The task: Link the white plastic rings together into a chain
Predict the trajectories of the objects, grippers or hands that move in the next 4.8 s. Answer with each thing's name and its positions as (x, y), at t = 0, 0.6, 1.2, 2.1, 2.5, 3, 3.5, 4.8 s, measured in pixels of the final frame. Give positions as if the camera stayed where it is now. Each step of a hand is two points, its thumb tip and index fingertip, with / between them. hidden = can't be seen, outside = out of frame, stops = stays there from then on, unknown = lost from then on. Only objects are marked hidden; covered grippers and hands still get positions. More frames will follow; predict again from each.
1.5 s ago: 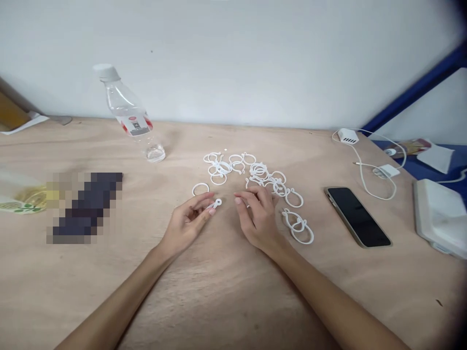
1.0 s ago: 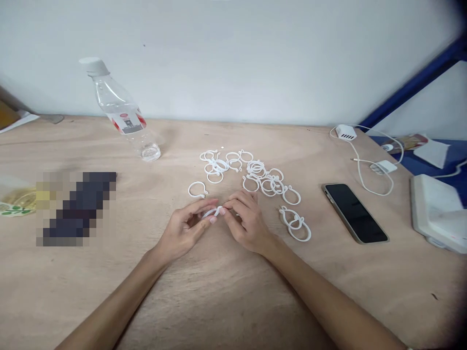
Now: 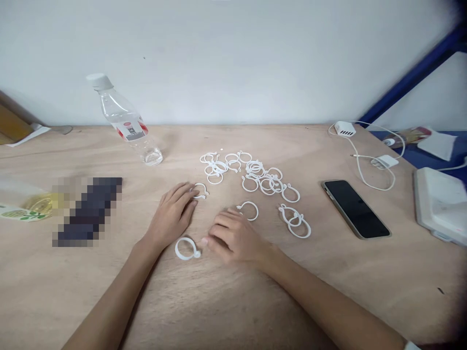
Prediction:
white plastic ring: (199, 192) (212, 206) (205, 211) (208, 213) (206, 217) (206, 216) (211, 233) (209, 226)
white plastic ring: (250, 183) (250, 183) (250, 183) (250, 183) (250, 183) (250, 183) (245, 188) (209, 211)
white plastic ring: (249, 211) (269, 205) stops
left hand: (195, 203)/(201, 193) (210, 217)/(214, 209) (206, 212)/(209, 212) (209, 208)/(207, 222) (210, 210)/(203, 226) (207, 208)/(202, 223) (214, 218)/(217, 219) (211, 211)/(219, 203)
right hand: (204, 240)/(211, 243) (225, 203)/(224, 211) (211, 217)/(209, 225) (217, 209)/(213, 217) (215, 212)/(217, 222) (230, 199)/(228, 197) (242, 193)/(235, 189) (209, 221)/(213, 200)

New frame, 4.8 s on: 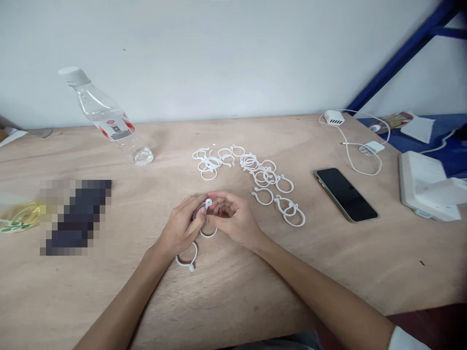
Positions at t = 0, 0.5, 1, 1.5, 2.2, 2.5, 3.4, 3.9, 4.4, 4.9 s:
white plastic ring: (204, 207) (203, 210) (200, 211) (195, 218) hidden hidden hidden hidden (195, 229) (195, 229)
white plastic ring: (263, 196) (263, 196) (262, 191) (260, 186) (198, 203) (194, 210) (196, 221) (195, 223) stops
white plastic ring: (286, 206) (286, 206) (286, 206) (286, 206) (286, 206) (286, 206) (279, 207) (266, 194) (227, 238) (228, 226)
left hand: (205, 207)/(213, 199) (203, 211)/(210, 205) (201, 209)/(208, 201) (203, 210)/(211, 206) (205, 209)/(207, 197) (198, 206)/(199, 216) (206, 216)/(211, 212) (203, 207)/(208, 200) (191, 198)/(203, 203) (191, 197)/(201, 202)
right hand: (204, 216)/(207, 196) (209, 207)/(208, 209) (244, 190)/(247, 181) (253, 190)/(253, 186) (208, 198)/(211, 195) (204, 203)/(203, 207) (256, 202)/(258, 196) (250, 194)/(248, 191) (209, 199)/(202, 198) (223, 227)/(222, 225)

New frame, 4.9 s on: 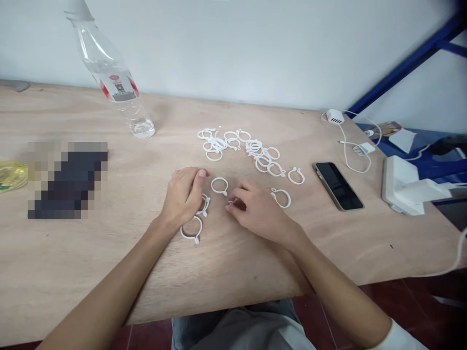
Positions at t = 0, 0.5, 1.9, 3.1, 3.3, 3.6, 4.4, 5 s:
white plastic ring: (236, 204) (210, 186) (223, 212) stops
white plastic ring: (281, 198) (281, 198) (265, 194) (229, 253) (225, 258) (218, 232) (215, 191) (216, 184)
left hand: (203, 172)/(210, 180) (202, 173)/(211, 186) (217, 185)/(219, 184) (208, 174)/(205, 194) (208, 174)/(205, 194) (206, 171)/(206, 191) (211, 186)/(213, 198) (223, 190)/(215, 184)
right hand: (230, 205)/(229, 204) (217, 185)/(208, 184) (257, 187)/(259, 189) (223, 202)/(221, 198) (215, 267)/(220, 258) (216, 237)/(211, 243) (221, 178)/(218, 175) (227, 174)/(226, 174)

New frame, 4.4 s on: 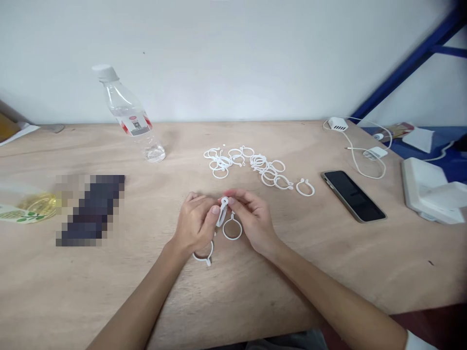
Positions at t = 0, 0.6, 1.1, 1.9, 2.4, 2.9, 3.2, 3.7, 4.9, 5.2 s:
white plastic ring: (305, 189) (305, 189) (305, 189) (313, 193) (215, 187) (217, 194) (217, 194) (216, 197) (217, 208) hidden
white plastic ring: (282, 182) (282, 182) (282, 182) (282, 182) (282, 182) (282, 182) (282, 182) (282, 182) (281, 180) (258, 182)
left hand: (218, 206)/(221, 217) (230, 208)/(222, 202) (224, 208)/(216, 217) (223, 205)/(228, 195) (214, 192)/(217, 190) (222, 199)/(216, 187) (225, 203)/(219, 191) (215, 192)/(218, 202) (218, 197)/(220, 198) (218, 193)/(221, 192)
right hand: (227, 198)/(224, 194) (232, 194)/(232, 193) (224, 200)/(223, 202) (306, 196)/(303, 199) (215, 202)/(207, 206) (228, 188)/(227, 201) (226, 186)/(225, 194) (230, 184)/(221, 197) (290, 186)/(289, 184) (268, 188)/(268, 183)

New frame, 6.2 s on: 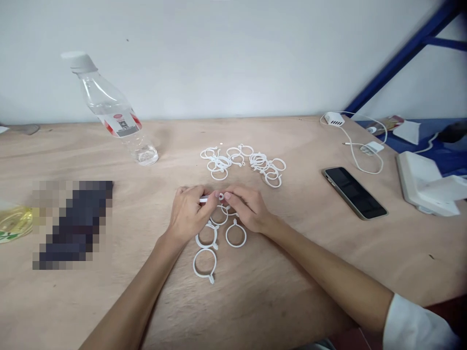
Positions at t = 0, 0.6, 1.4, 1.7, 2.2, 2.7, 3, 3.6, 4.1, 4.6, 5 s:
white plastic ring: (273, 179) (255, 185) (231, 193) (216, 187) (221, 191) (216, 192) (209, 192) (217, 191) (217, 192) (218, 202) (219, 206)
left hand: (216, 191)/(212, 203) (222, 200)/(219, 196) (218, 196)/(222, 199) (212, 192)/(219, 204) (221, 199)/(221, 197) (217, 196)/(213, 204) (213, 197)/(213, 205) (222, 198)/(217, 182) (219, 197)/(216, 181) (218, 198)/(213, 208) (219, 204)/(220, 201)
right hand: (226, 195)/(219, 202) (254, 181)/(251, 183) (239, 191)/(238, 194) (225, 190)/(223, 193) (227, 185)/(219, 193) (220, 189)/(220, 197) (214, 199)/(210, 193) (226, 186)/(220, 188) (224, 183)/(223, 200) (222, 192)/(224, 202) (235, 183)/(236, 186)

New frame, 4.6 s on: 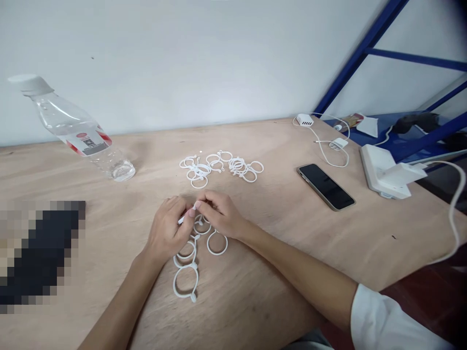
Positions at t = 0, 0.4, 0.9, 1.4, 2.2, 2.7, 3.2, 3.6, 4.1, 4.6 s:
white plastic ring: hidden hidden (250, 171) (242, 187) (258, 169) (206, 200) (191, 207) (189, 211) (189, 211) (186, 226)
white plastic ring: (250, 176) (250, 176) (244, 172) (233, 189) (266, 186) stops
left hand: (193, 207)/(191, 218) (197, 212)/(198, 210) (196, 209)/(199, 206) (192, 205)/(196, 208) (190, 205)/(193, 214) (193, 206)/(195, 212) (189, 205)/(192, 209) (198, 210)/(195, 213) (196, 209)/(193, 220) (195, 212)/(200, 197)
right hand: (197, 201)/(200, 211) (211, 190)/(213, 193) (251, 174)/(252, 181) (239, 177)/(245, 187) (260, 177)/(272, 178) (198, 185)/(205, 193) (195, 200)/(193, 201) (197, 198)/(191, 206) (204, 191)/(201, 201) (259, 168)/(253, 165)

